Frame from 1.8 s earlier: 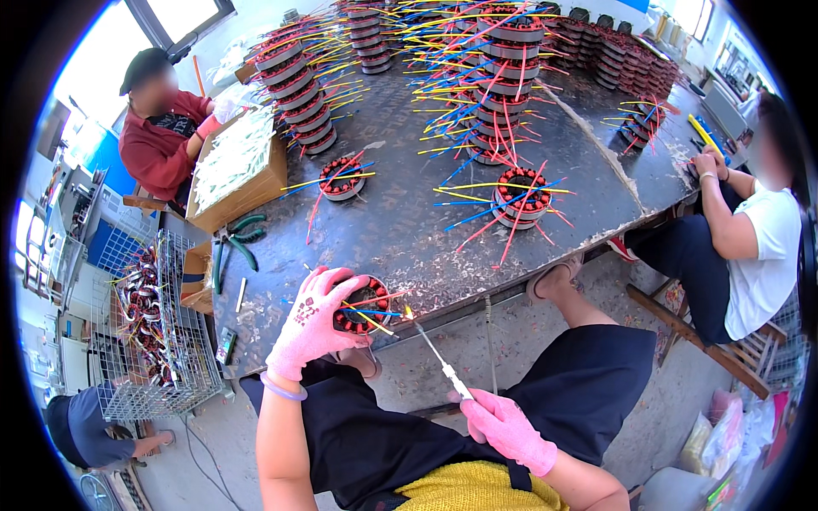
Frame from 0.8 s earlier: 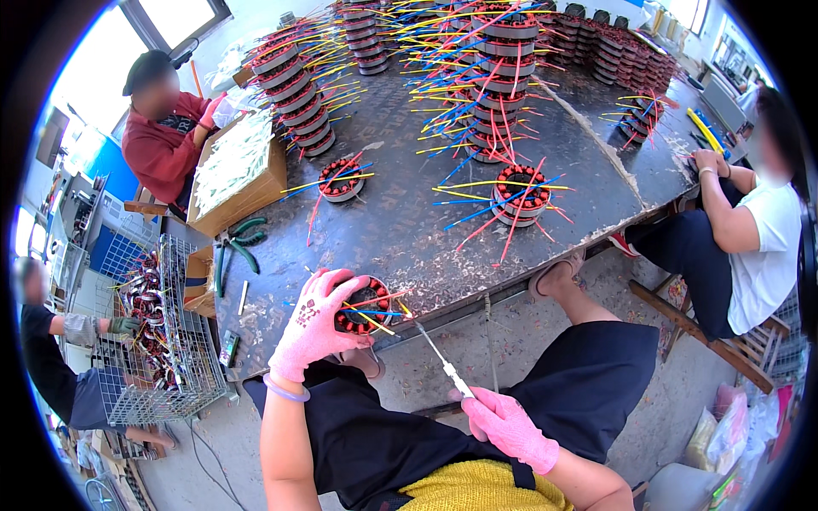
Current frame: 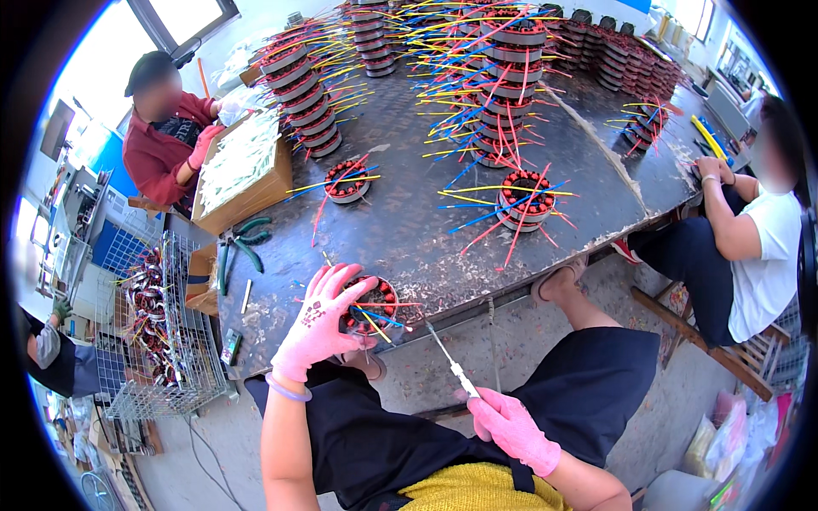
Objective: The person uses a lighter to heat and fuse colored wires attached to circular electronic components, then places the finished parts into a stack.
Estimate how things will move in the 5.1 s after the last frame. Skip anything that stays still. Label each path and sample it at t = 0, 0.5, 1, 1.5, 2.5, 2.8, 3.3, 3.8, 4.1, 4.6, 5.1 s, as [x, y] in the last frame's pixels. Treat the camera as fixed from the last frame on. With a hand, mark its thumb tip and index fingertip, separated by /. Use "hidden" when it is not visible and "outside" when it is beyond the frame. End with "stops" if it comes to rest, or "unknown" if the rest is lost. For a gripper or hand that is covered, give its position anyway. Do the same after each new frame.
white-handled gas torch lighter: [464, 381] [465, 379] [466, 382] [468, 382] [464, 382] [464, 382] [463, 381] [463, 380] [465, 382] [463, 379] [485, 376]
right hand: [472, 402]/[456, 397] [472, 400]/[456, 394] [475, 404]/[459, 398] [475, 404]/[459, 399] [473, 404]/[456, 398] [472, 404]/[456, 398] [471, 403]/[456, 398] [472, 403]/[456, 398] [472, 402]/[456, 398] [470, 402]/[454, 397] [493, 400]/[474, 390]

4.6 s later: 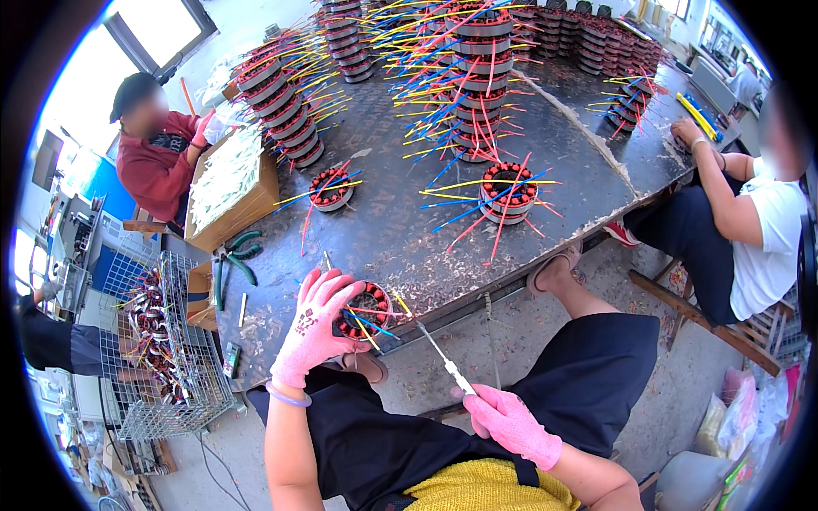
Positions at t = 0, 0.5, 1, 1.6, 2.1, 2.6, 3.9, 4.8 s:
white-handled gas torch lighter: [459, 377] [480, 372] [540, 345] [554, 334] [550, 337] [550, 337] [567, 345] [464, 385]
round stator with colored wires: [362, 310] [360, 309] [305, 184] [326, 179] stops
round stator with colored wires: [507, 188] [507, 188] [507, 188] [507, 188] [507, 188] [507, 188] [453, 227] [387, 275]
left hand: [364, 348]/[365, 285] [371, 342]/[357, 286] [325, 209]/[290, 175] [342, 199]/[312, 169] [332, 216]/[312, 168] [338, 205]/[311, 170] [467, 268]/[433, 190] unknown
right hand: [467, 400]/[452, 395] [490, 396]/[471, 387] [545, 359]/[538, 381] [560, 356]/[554, 377] [556, 357]/[548, 379] [557, 357]/[549, 379] [571, 372]/[548, 362] [474, 405]/[462, 402]

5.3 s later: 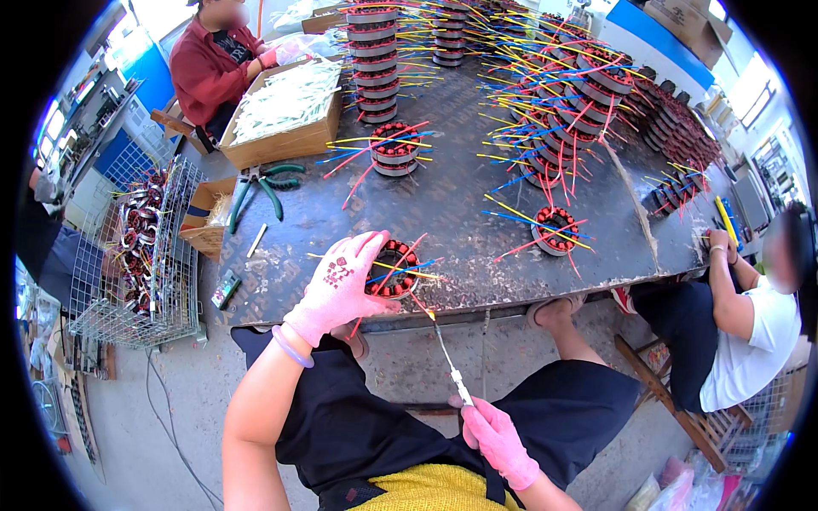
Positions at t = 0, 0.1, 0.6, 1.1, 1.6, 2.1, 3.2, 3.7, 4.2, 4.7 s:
left hand: [393, 306]/[386, 235] [393, 306]/[386, 235] [394, 310]/[386, 237] [393, 309]/[384, 236] [374, 310]/[381, 240] [392, 311]/[381, 236] [390, 310]/[380, 235] unknown

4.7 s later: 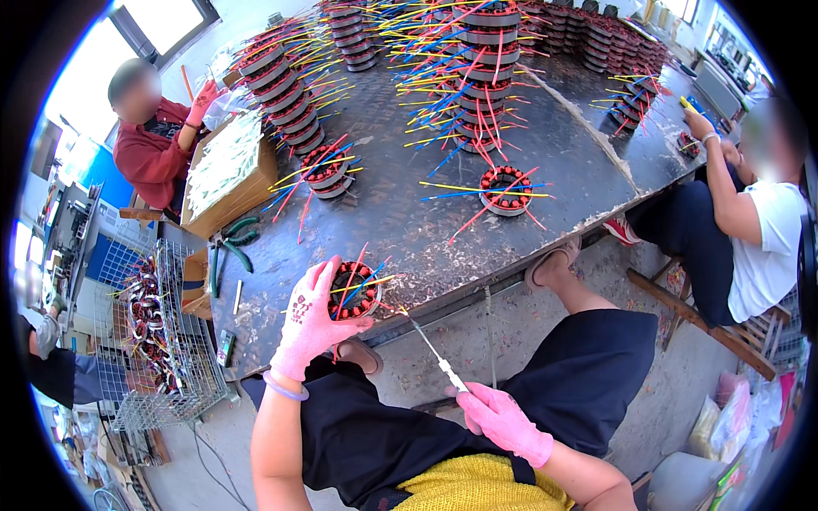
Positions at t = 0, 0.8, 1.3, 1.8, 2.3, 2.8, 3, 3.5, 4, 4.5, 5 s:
left hand: [369, 324]/[335, 259] [369, 323]/[335, 259] [369, 322]/[336, 258] [369, 323]/[336, 259] [364, 325]/[335, 257] [365, 323]/[334, 257] [363, 329]/[343, 260] [363, 334]/[353, 266] stops

